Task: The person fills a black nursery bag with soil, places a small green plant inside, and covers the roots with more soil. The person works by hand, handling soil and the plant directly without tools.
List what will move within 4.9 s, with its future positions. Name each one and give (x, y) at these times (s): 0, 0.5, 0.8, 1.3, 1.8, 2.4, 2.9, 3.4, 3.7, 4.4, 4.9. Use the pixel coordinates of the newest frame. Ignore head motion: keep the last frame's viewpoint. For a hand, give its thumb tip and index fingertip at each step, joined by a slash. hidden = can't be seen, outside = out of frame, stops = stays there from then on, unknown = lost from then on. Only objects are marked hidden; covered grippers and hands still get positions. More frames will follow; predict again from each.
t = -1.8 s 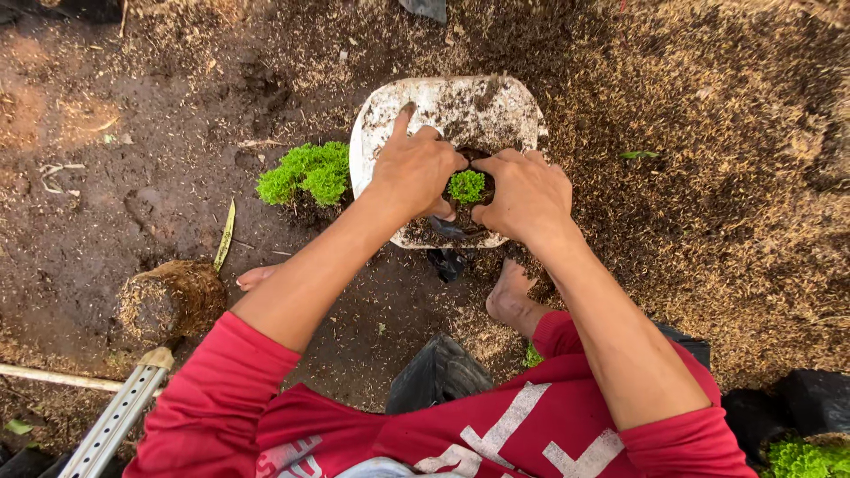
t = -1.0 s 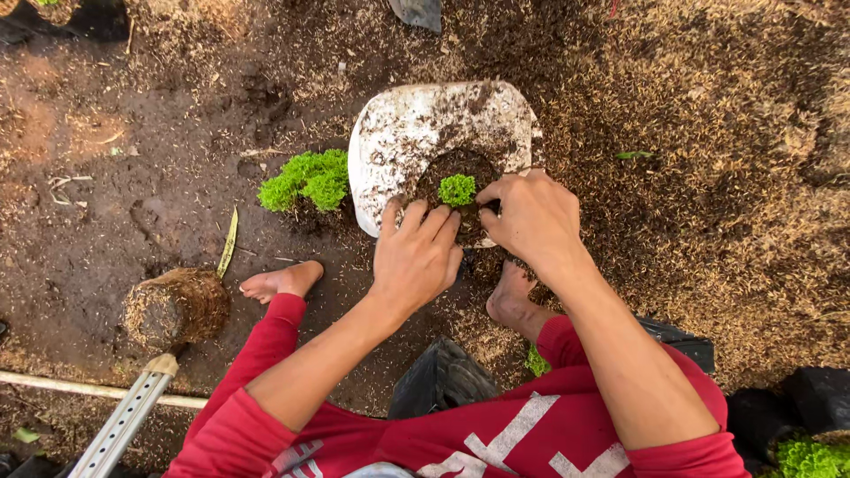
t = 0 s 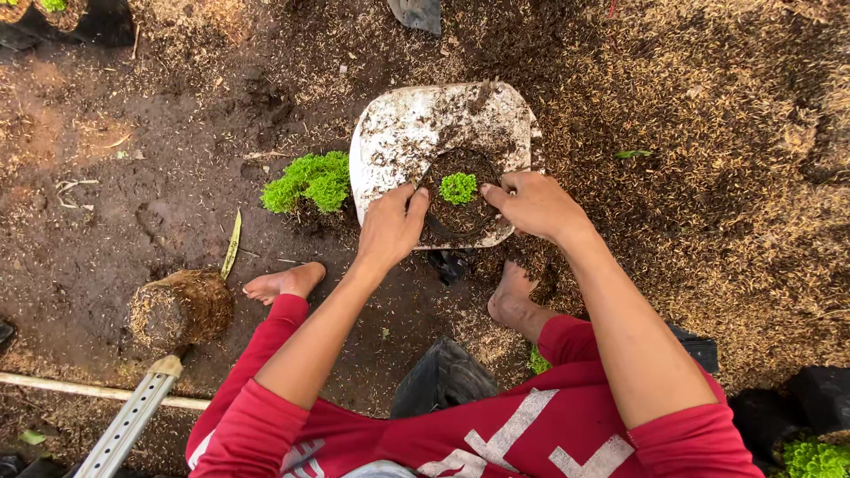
handful of dark soil: hidden hidden hidden hidden hidden hidden hidden hidden (449, 276) (445, 150) hidden
left hand: (424, 188)/(412, 206) (424, 193)/(412, 209) (437, 202)/(432, 177) (436, 212)/(434, 188) (462, 170)/(451, 180) (591, 263)/(617, 226) (613, 235)/(604, 218) (555, 228)/(566, 229) (436, 259)/(442, 254) (456, 149)/(454, 126) (437, 181)/(456, 152)
right hand: (483, 189)/(506, 210) (485, 191)/(502, 205) (488, 191)/(488, 166) (481, 208)/(484, 182) (491, 205)/(487, 183) (652, 124)/(644, 107) (600, 132)/(592, 114) (446, 187)/(449, 147) (439, 197)/(453, 165) (452, 204)/(462, 175) (449, 199)/(456, 175)

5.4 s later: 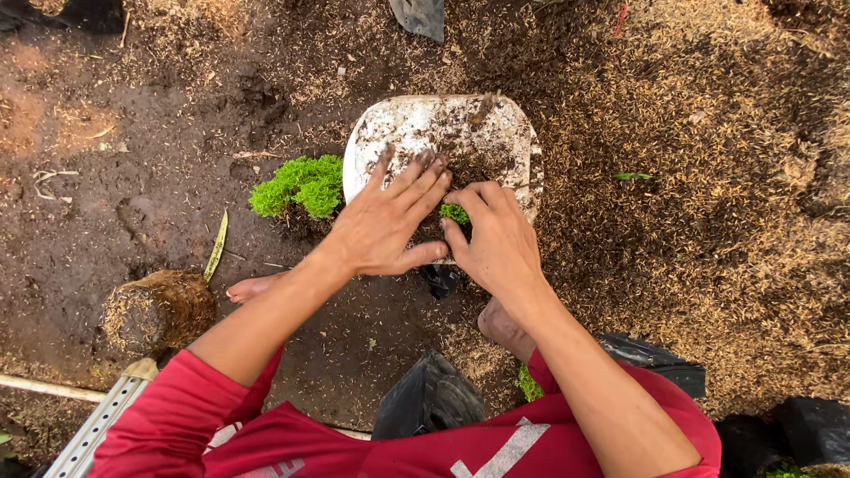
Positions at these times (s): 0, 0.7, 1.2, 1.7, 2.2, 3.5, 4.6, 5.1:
left hand: (442, 245)/(439, 168) (404, 258)/(479, 166) (417, 268)/(437, 168) (416, 266)/(432, 170) (412, 273)/(440, 180) (563, 293)/(579, 272) (416, 253)/(416, 238) (420, 248)/(422, 236)
right hand: (447, 223)/(453, 200) (446, 229)/(455, 205) (447, 231)/(453, 204) (442, 234)/(462, 165) (442, 240)/(463, 183) (438, 225)/(454, 175) (451, 237)/(437, 192) (456, 224)/(446, 204)

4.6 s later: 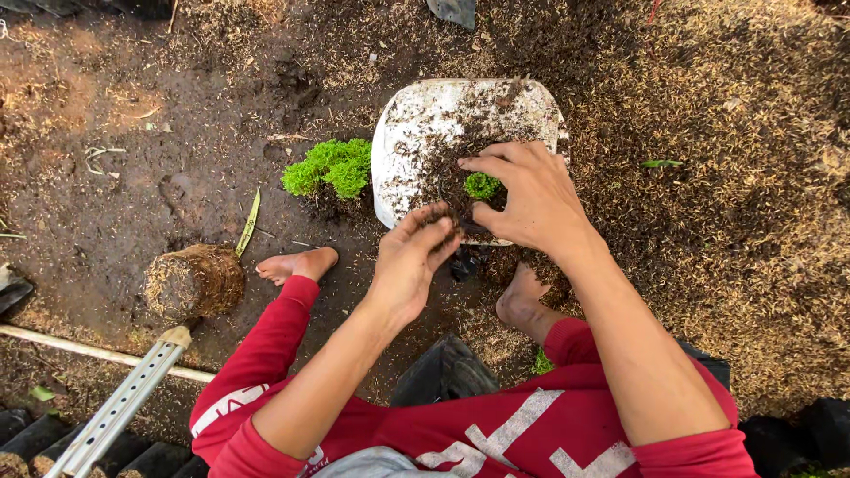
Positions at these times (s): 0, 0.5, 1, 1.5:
left hand: (443, 226)/(443, 213) (447, 219)/(449, 209) (463, 236)/(461, 182) (481, 258)/(472, 208)
right hand: (478, 209)/(466, 165) (483, 198)/(474, 178) (485, 191)/(478, 170) (485, 190)/(476, 174)

